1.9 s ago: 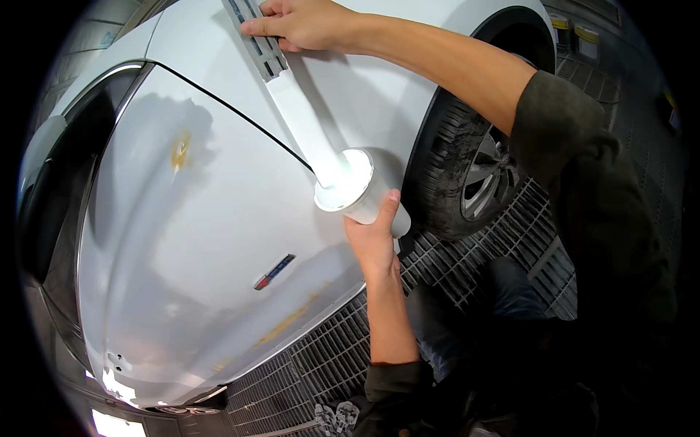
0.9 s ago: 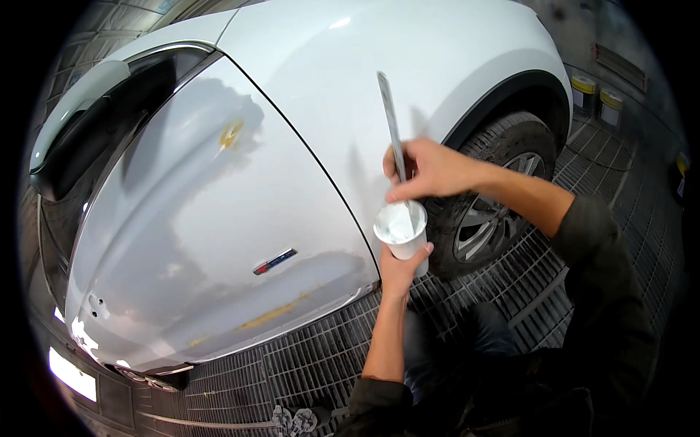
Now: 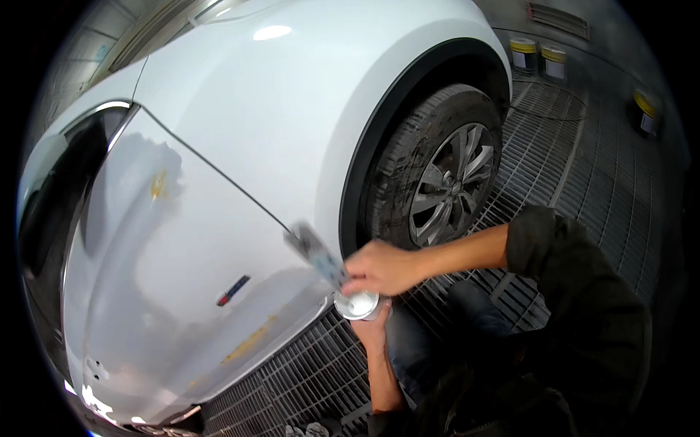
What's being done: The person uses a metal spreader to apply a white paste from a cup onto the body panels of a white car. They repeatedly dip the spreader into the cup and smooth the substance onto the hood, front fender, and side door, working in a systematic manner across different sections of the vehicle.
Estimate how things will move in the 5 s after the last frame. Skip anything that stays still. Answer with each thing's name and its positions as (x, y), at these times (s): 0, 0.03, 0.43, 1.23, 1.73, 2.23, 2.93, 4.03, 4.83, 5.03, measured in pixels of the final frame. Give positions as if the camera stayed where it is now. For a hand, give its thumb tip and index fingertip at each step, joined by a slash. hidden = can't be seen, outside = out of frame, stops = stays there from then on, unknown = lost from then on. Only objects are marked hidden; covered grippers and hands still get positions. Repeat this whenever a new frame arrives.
plastic cup of white paint: (358, 303) (359, 302) (381, 302) (388, 303) (395, 316) (367, 311) (385, 310) (358, 304) (361, 331) (358, 339)
slotted metal spreader: (332, 273) (330, 261) (365, 265) (370, 286) (306, 303) (301, 277) (332, 287) (329, 284) (297, 333) (297, 329)
left hand: (390, 301)/(363, 289) (390, 302)/(363, 291) (404, 303)/(369, 299) (408, 311)/(382, 296) (395, 357)/(398, 303) (387, 336)/(368, 303) (404, 319)/(372, 304) (381, 304)/(349, 301) (372, 356)/(381, 310) (366, 359)/(370, 309)
right hand: (350, 289)/(358, 279) (346, 281)/(354, 273) (367, 283)/(368, 276) (372, 303)/(372, 297) (278, 287)/(325, 313) (277, 226)/(308, 287) (330, 258)/(338, 297) (320, 250)/(330, 288) (255, 291)/(313, 338) (249, 297)/(308, 333)

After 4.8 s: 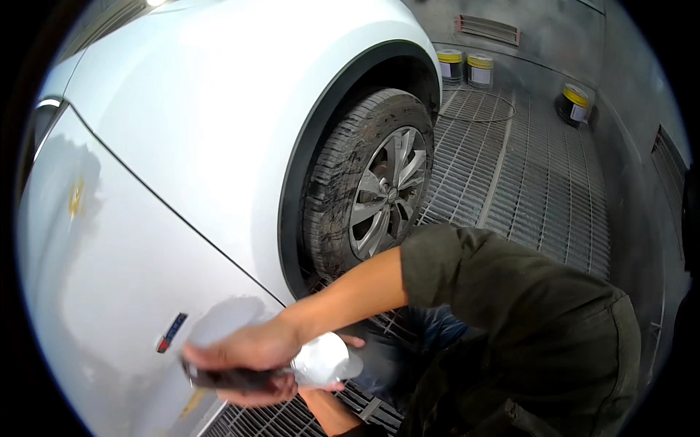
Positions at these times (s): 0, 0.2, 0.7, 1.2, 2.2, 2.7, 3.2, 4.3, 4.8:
plastic cup of white paint: (324, 361) (323, 370) (307, 335) (320, 337) (263, 265) (236, 234) (235, 233) stops
slotted metal spreader: (257, 379) (256, 374) (275, 318) (278, 336) (244, 226) (212, 178) (201, 167) (160, 129) (159, 128)
left hand: (344, 384)/(340, 333) (339, 389)/(328, 335) (335, 327)/(295, 330) (349, 340)/(314, 326) (291, 267)/(253, 254) (266, 228)/(228, 228) (263, 225)/(226, 227) (261, 234)/(221, 228) (261, 233)/(224, 228)
right hand: (193, 333)/(278, 381) (188, 341)/(269, 375) (261, 281)/(277, 325) (259, 320)/(286, 342) (226, 216)/(228, 204) (190, 157)/(200, 148) (176, 140)/(188, 142) (137, 85)/(148, 96) (135, 85)/(150, 96)

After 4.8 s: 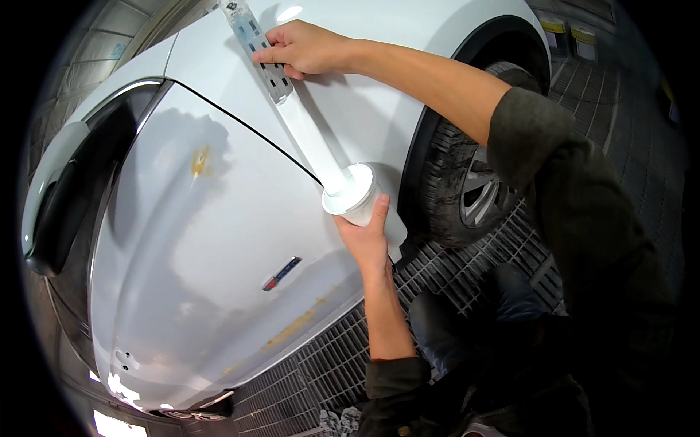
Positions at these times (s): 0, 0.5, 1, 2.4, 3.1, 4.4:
plastic cup of white paint: (354, 194) (389, 174) (392, 171) (319, 177) (326, 188) (322, 202)
slotted metal spreader: (284, 99) (369, 114) (378, 119) (295, 139) (261, 88) (257, 101)
left hand: (385, 195)/(347, 186) (424, 170)/(380, 170) (426, 162)/(377, 170) (349, 163)/(308, 180) (359, 179)/(308, 189) (359, 189)/(312, 194)
right hand: (253, 63)/(270, 72) (348, 92)/(367, 93) (359, 87)/(371, 90) (271, 114)/(286, 112) (231, 53)/(246, 64) (234, 54)/(250, 69)

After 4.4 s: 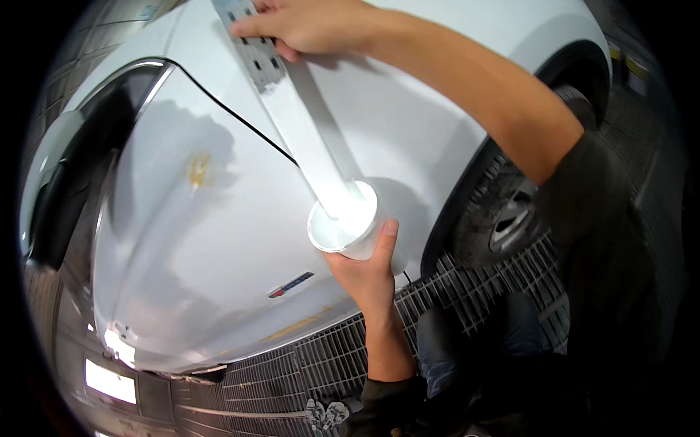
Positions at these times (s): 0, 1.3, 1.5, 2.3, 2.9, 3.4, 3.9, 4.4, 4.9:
plastic cup of white paint: (347, 222) (372, 214) (376, 211) (426, 277) (433, 334) (293, 134) (193, 26) (210, 42) (208, 44)
slotted metal spreader: (273, 87) (278, 78) (283, 76) (411, 246) (410, 311) outside outside outside (190, 1)
left hand: (395, 217)/(336, 205) (417, 209)/(356, 208) (419, 209)/(359, 207) (454, 294)/(423, 262) (458, 346)/(430, 313) (357, 130)/(298, 108) outside/(204, 34) (229, 2)/(219, 46) (224, 7)/(220, 48)
right hand: (243, 21)/(266, 42) (238, 27)/(268, 37) (241, 24)/(271, 33) (410, 266)/(418, 252) (417, 329)/(430, 318) outside outside outside outside

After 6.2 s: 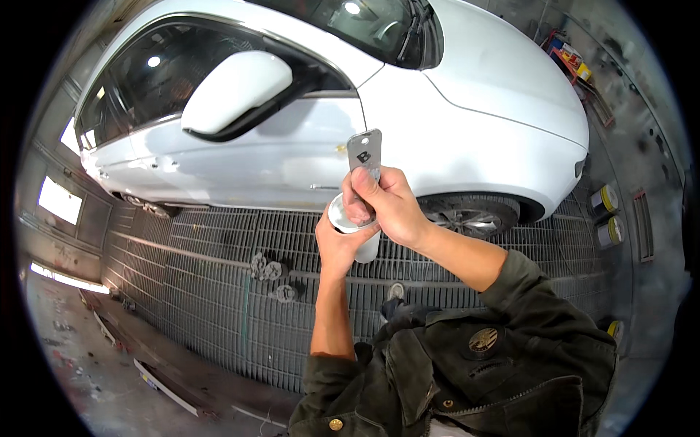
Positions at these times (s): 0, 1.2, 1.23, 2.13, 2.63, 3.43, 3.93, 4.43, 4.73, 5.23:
plastic cup of white paint: (350, 216) (407, 334) (407, 333) (422, 342) (417, 382) (411, 348) (410, 351) (412, 395) (363, 357) (370, 344)
slotted metal spreader: (364, 164) (440, 380) (444, 374) (523, 380) (437, 428) (471, 396) (452, 396) outside (381, 403) (360, 383)
left hand: (377, 224)/(355, 203) (434, 356)/(412, 316) (434, 353)/(411, 316) (439, 366)/(421, 321) (414, 414)/(432, 358) (441, 363)/(395, 320) (435, 369)/(373, 315) (404, 421)/(422, 365) (394, 381)/(336, 319) (398, 349)/(318, 323)
right hand: (358, 170)/(352, 206) (427, 400)/(412, 393) (431, 392)/(415, 388) (585, 354)/(502, 397) (486, 436)/(439, 420) (533, 398)/(448, 395) (483, 401)/(431, 399) outside (440, 402)/(382, 395) (384, 368)/(356, 366)

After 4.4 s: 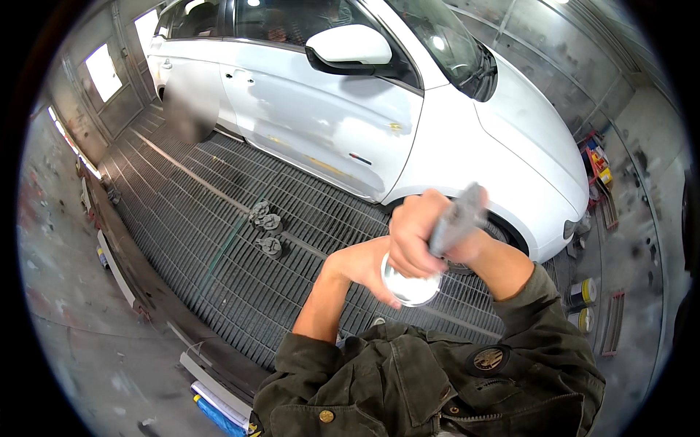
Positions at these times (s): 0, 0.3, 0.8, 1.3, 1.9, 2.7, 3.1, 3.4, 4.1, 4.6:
plastic cup of white paint: (410, 282) (382, 230) (388, 227) (392, 289) (401, 235) (552, 309) (583, 328) (599, 313) (619, 262) (628, 237)
slotted metal spreader: (451, 229) (430, 182) (418, 168) (435, 192) (457, 206) (616, 303) (620, 325) (630, 308) (644, 251) (649, 227)
left hand: (393, 310)/(425, 256) (399, 261)/(374, 192) (407, 244)/(357, 192) (362, 315)/(410, 278) (418, 256)/(384, 198) (550, 326)/(558, 279) (579, 343)/(589, 307) (597, 324)/(605, 297) (617, 268)/(620, 250) (628, 243)/(627, 226)
right hand: (504, 188)/(449, 259) (481, 141)/(424, 193) (454, 123)/(418, 159) (489, 135)/(430, 251) (506, 185)/(448, 205) (628, 307)/(602, 309) (632, 331)/(614, 330) (639, 312)/(623, 310) (650, 253)/(640, 253) (652, 226)/(645, 229)

